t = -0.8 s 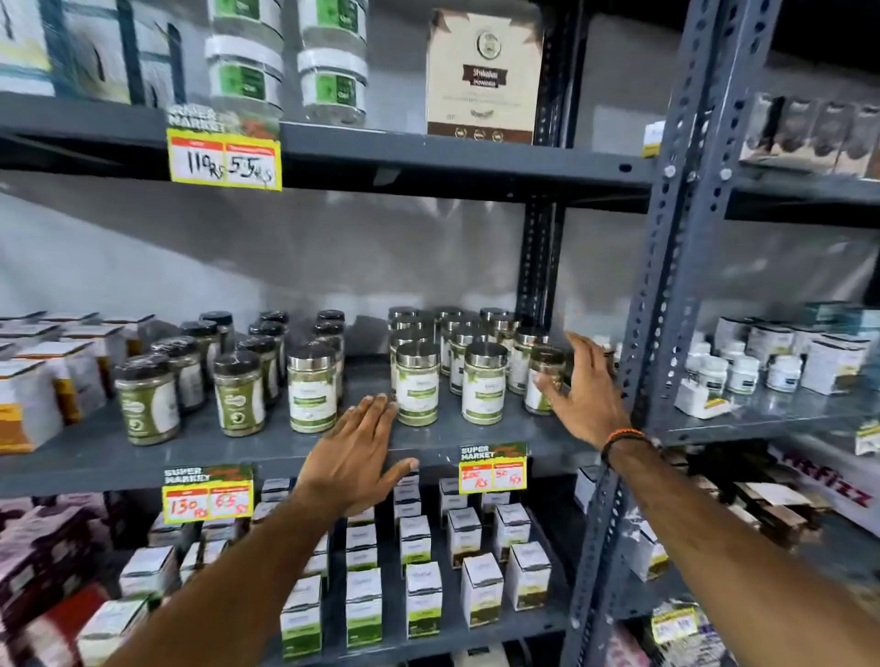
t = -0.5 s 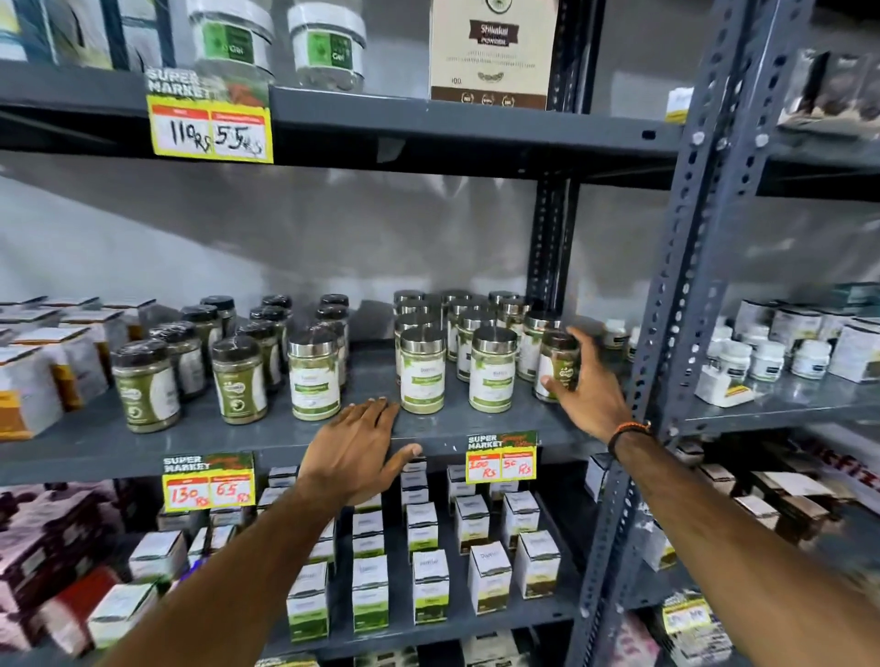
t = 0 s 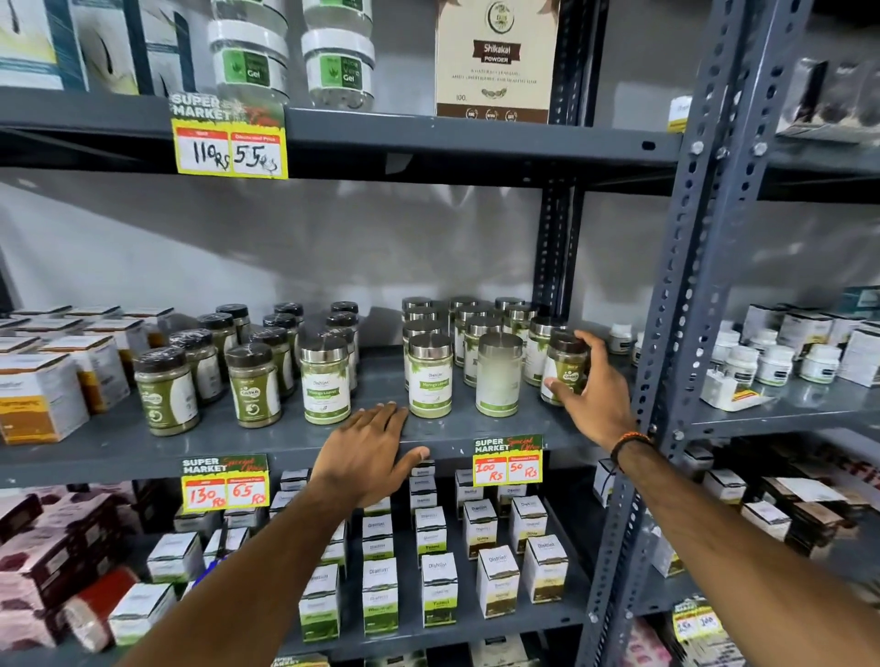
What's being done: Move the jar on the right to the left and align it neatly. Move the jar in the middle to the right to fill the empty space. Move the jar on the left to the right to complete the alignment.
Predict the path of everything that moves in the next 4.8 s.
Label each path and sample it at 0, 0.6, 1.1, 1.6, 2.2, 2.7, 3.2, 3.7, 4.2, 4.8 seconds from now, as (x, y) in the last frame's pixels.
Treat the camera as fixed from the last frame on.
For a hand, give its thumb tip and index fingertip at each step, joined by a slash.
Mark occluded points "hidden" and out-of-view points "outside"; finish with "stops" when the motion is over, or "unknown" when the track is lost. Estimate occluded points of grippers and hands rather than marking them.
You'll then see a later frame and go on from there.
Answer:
small green-label jar with dark lid: (565, 369) (411, 372) (322, 400) (290, 404) (276, 400) stops
white-label jar with silver lid: (326, 380) (326, 380) (326, 380) (326, 380) (326, 380) (326, 380) (321, 376) (349, 358) (494, 318) (561, 368)
left hand: (424, 446)/(402, 403) (308, 377)/(285, 326) (142, 434)/(113, 395) (149, 452)/(130, 424) (147, 452)/(132, 423) (147, 452)/(132, 421) (149, 451)/(134, 421) (135, 427)/(111, 387) (338, 356)/(306, 299) (423, 439)/(392, 401)
right hand: (549, 386)/(577, 335) (394, 389)/(419, 318) (303, 421)/(335, 352) (267, 432)/(315, 352) (251, 436)/(301, 387) (297, 386)/(332, 361) (301, 400)/(327, 335) (337, 379)/(359, 314) (482, 340)/(511, 269) (556, 385)/(575, 326)

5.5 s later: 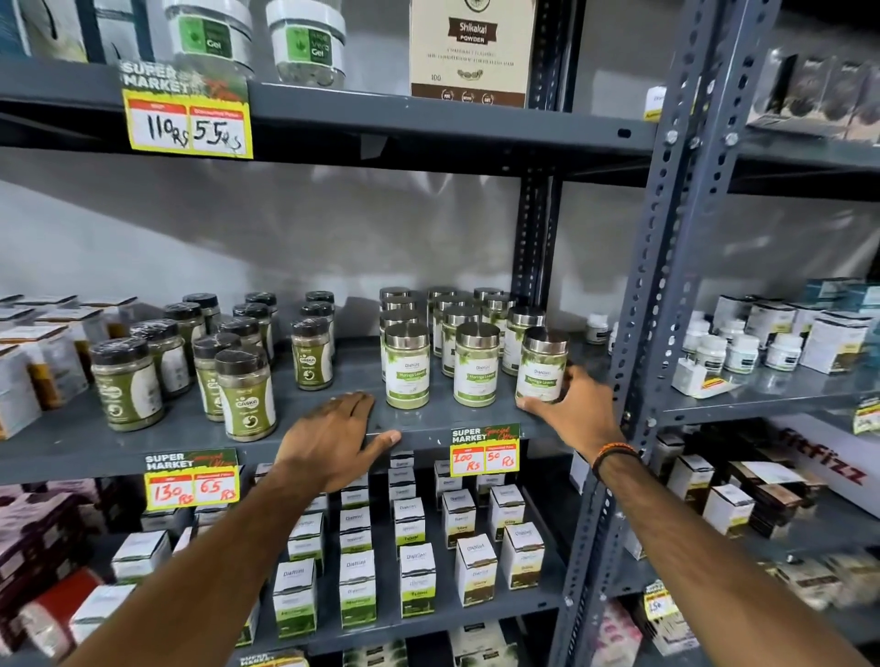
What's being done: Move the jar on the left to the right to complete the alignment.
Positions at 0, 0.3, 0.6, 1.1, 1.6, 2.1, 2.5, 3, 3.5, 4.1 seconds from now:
small green-label jar with dark lid: (246, 393) (246, 393) (246, 393) (246, 393) (246, 393) (246, 393) (247, 394) (287, 384) (310, 375) (313, 370)
left hand: (396, 430)/(365, 395) (397, 429)/(367, 394) (397, 429)/(366, 395) (398, 429)/(365, 396) (401, 402)/(369, 342) (89, 379)/(59, 322) (89, 433)/(64, 395) (99, 447)/(83, 419) stops
right hand: (519, 404)/(554, 378) (520, 397)/(542, 377) (521, 394)/(540, 377) (524, 396)/(539, 383) (470, 387)/(492, 347) (241, 383)/(257, 326) (221, 408)/(245, 346) (268, 413)/(279, 341) (282, 413)/(313, 392) (278, 409)/(311, 399)

